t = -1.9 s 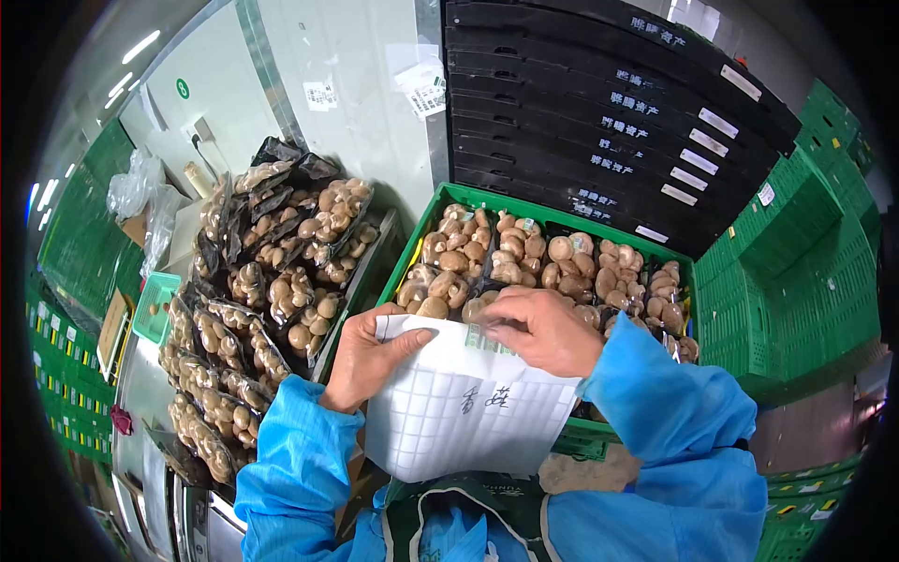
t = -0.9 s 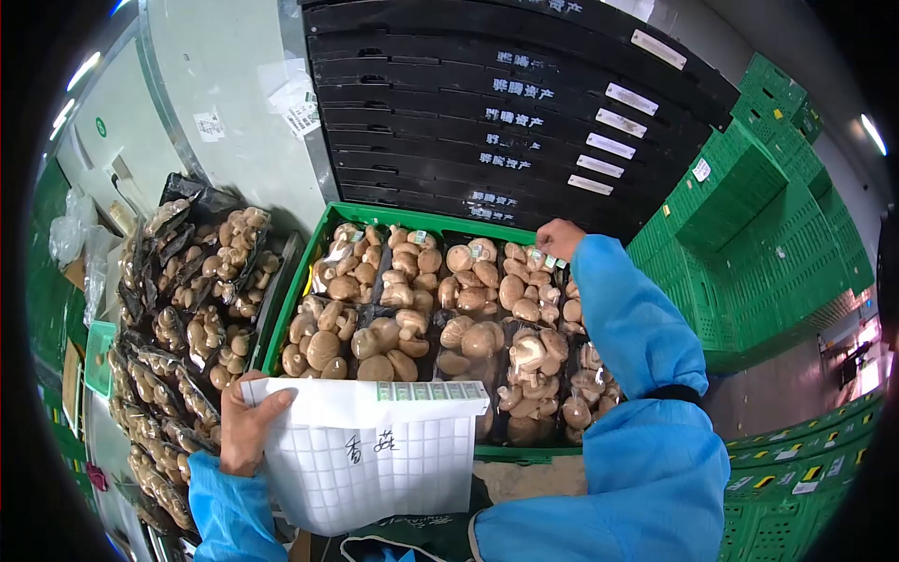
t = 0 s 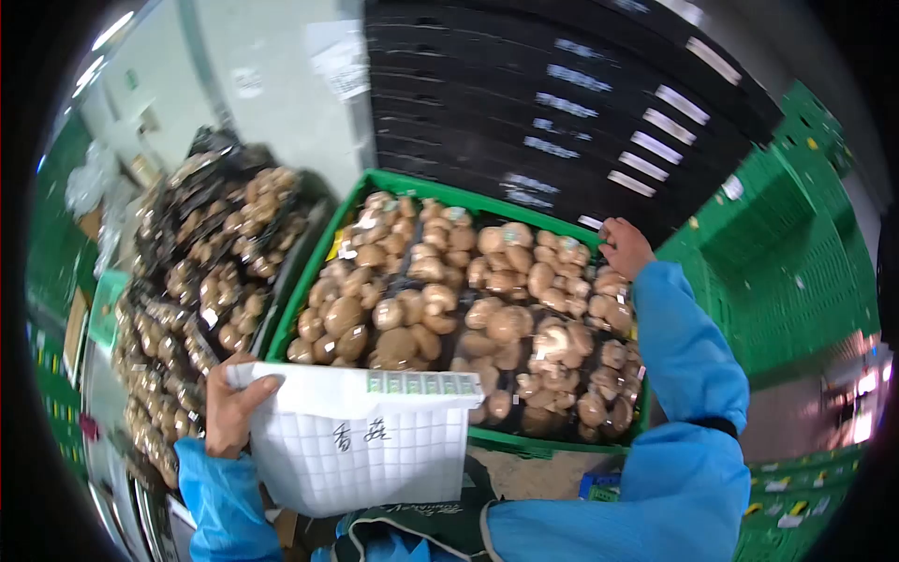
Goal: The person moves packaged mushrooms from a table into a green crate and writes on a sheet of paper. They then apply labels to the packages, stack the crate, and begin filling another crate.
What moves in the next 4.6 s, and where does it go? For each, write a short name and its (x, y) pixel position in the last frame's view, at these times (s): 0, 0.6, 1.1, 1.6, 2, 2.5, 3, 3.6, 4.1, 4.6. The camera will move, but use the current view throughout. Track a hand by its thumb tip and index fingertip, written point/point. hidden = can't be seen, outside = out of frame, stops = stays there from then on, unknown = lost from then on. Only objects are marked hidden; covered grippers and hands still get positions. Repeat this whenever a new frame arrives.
white label sheet with handwriting: (360, 436) (277, 442) (270, 422) (238, 418) (271, 411) (267, 429) (282, 439) (291, 440) (304, 439) (330, 447)
left hand: (278, 380)/(268, 377) (217, 402)/(214, 403) (210, 381)/(208, 375) (198, 377)/(194, 372) (215, 399)/(189, 346) (253, 375)/(250, 364) (270, 359)/(273, 365) (257, 382)/(258, 384) (268, 385)/(267, 382) (289, 396)/(283, 390)
right hand: (607, 252)/(602, 231) (348, 272)/(333, 264) (315, 397)/(315, 377) (271, 385)/(268, 353) (278, 395)/(286, 371) (294, 371)/(300, 360) (304, 405)/(290, 395) (424, 283)/(433, 279) (501, 309)/(501, 293) (562, 322)/(554, 307)

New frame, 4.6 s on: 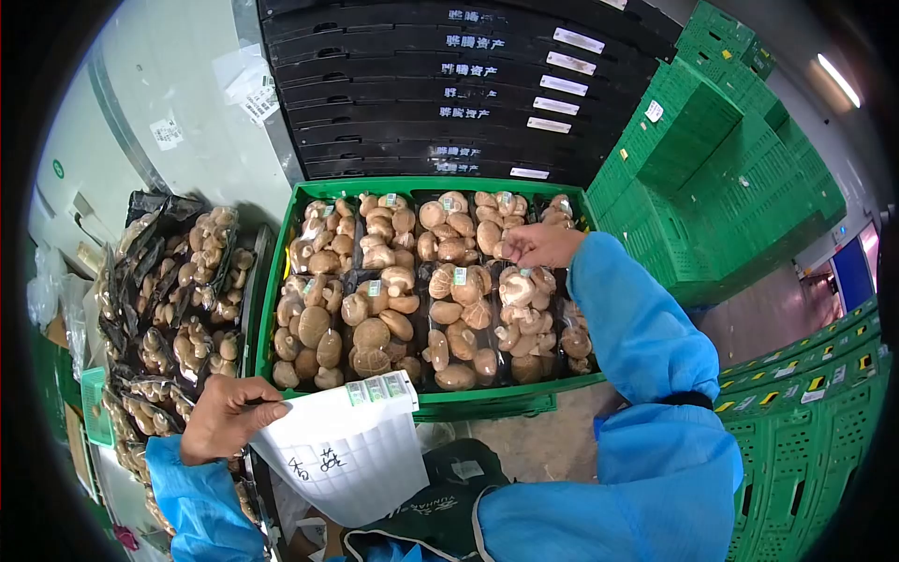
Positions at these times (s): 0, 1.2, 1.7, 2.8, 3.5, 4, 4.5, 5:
white label sheet with handwriting: (340, 450) (363, 435) (350, 415) (154, 372) hidden hidden hidden hidden
green crate full of mushroom packs: (433, 288) (433, 288) (433, 288) (438, 290) (455, 282) (479, 297) (617, 474) outside
left hand: (285, 411)/(278, 408) (315, 402)/(313, 395) (285, 371)/(282, 370) (109, 406)/(115, 398) (316, 265)/(321, 266) (364, 245)/(369, 249) (599, 367)/(588, 364) outside
right hand: (519, 268)/(507, 256) (413, 385)/(406, 371) (593, 272)/(592, 262) (607, 277)/(615, 264) (603, 269)/(598, 278) (630, 307)/(622, 310) outside unknown

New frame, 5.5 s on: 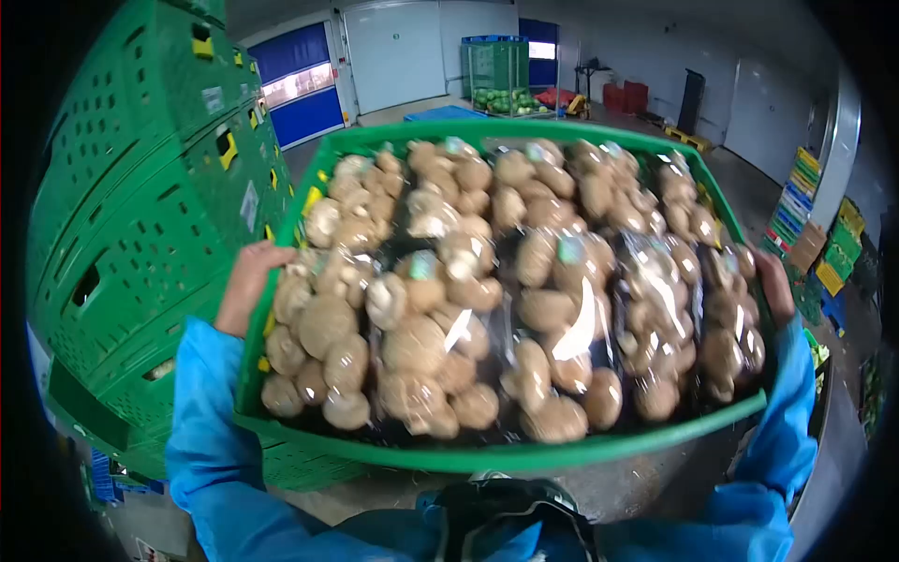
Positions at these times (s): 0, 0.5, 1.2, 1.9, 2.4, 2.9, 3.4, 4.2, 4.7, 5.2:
green crate full of mushroom packs: (513, 288) (467, 208) (455, 219) (446, 207) (411, 214) (411, 214) (411, 214) hidden hidden hidden
left hand: (286, 252)/(289, 257) (284, 215)/(267, 226) (302, 196)/(293, 197) (449, 252)/(432, 231) (450, 249)/(423, 231) unknown
right hand: (746, 266)/(736, 253) (562, 143)/(549, 140) (550, 150)/(539, 147) (565, 147)/(559, 145) (552, 142)/(551, 142) unknown

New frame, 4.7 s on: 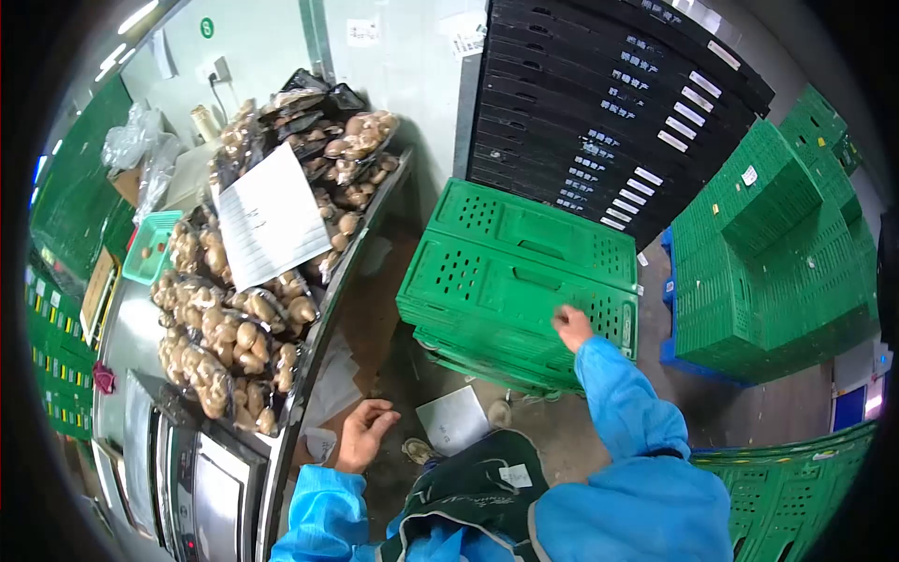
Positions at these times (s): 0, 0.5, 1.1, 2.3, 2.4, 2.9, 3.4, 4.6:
green folding crate with yellow latches: (523, 274) (522, 270) (538, 250) (539, 246) (538, 238) (472, 232) stops
wrapped mushroom tray: (236, 339) (236, 339) (236, 339) (236, 339) (236, 339) (236, 339) (219, 341) (465, 209)
wrapped mushroom tray: (197, 372) (197, 372) (197, 372) (197, 372) (197, 372) (197, 372) (204, 378) (425, 180)
left hand: (390, 417)/(389, 409) (532, 300)/(529, 281) (579, 296)/(564, 302) (432, 192)/(436, 181) (443, 199)/(449, 177) (222, 385)/(212, 374) (204, 404)/(207, 411) (404, 199)/(395, 200)
right hand: (550, 321)/(554, 311) (553, 235)/(556, 220) (590, 174)/(586, 162) (652, 252)/(662, 258) (648, 245)/(659, 251) (299, 237)/(300, 245) (211, 349)/(200, 313) (481, 204)/(478, 208)

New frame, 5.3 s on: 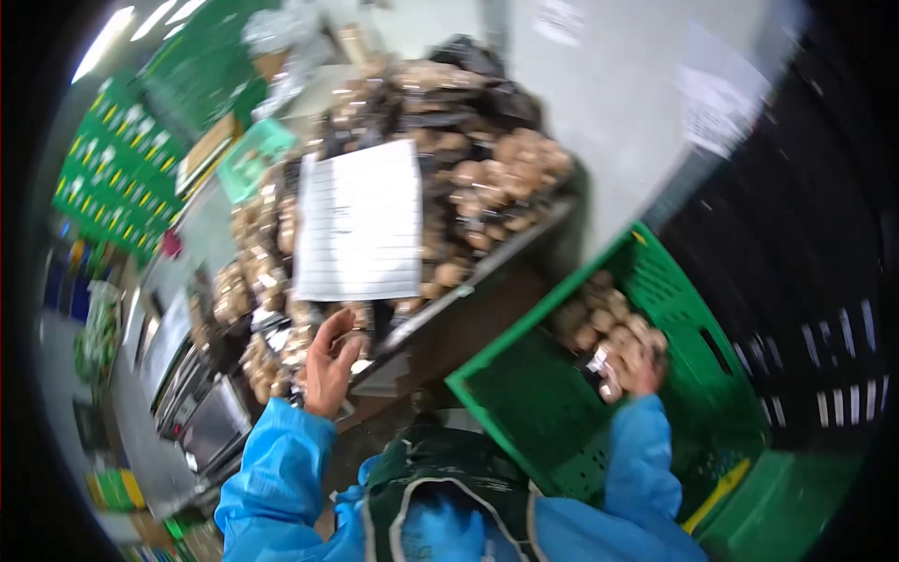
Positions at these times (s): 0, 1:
wrapped mushroom tray: (358, 110) (366, 88)
left hand: (359, 344)/(351, 315) (351, 113)/(346, 91)
right hand: (634, 351)/(652, 343) (444, 83)/(471, 78)

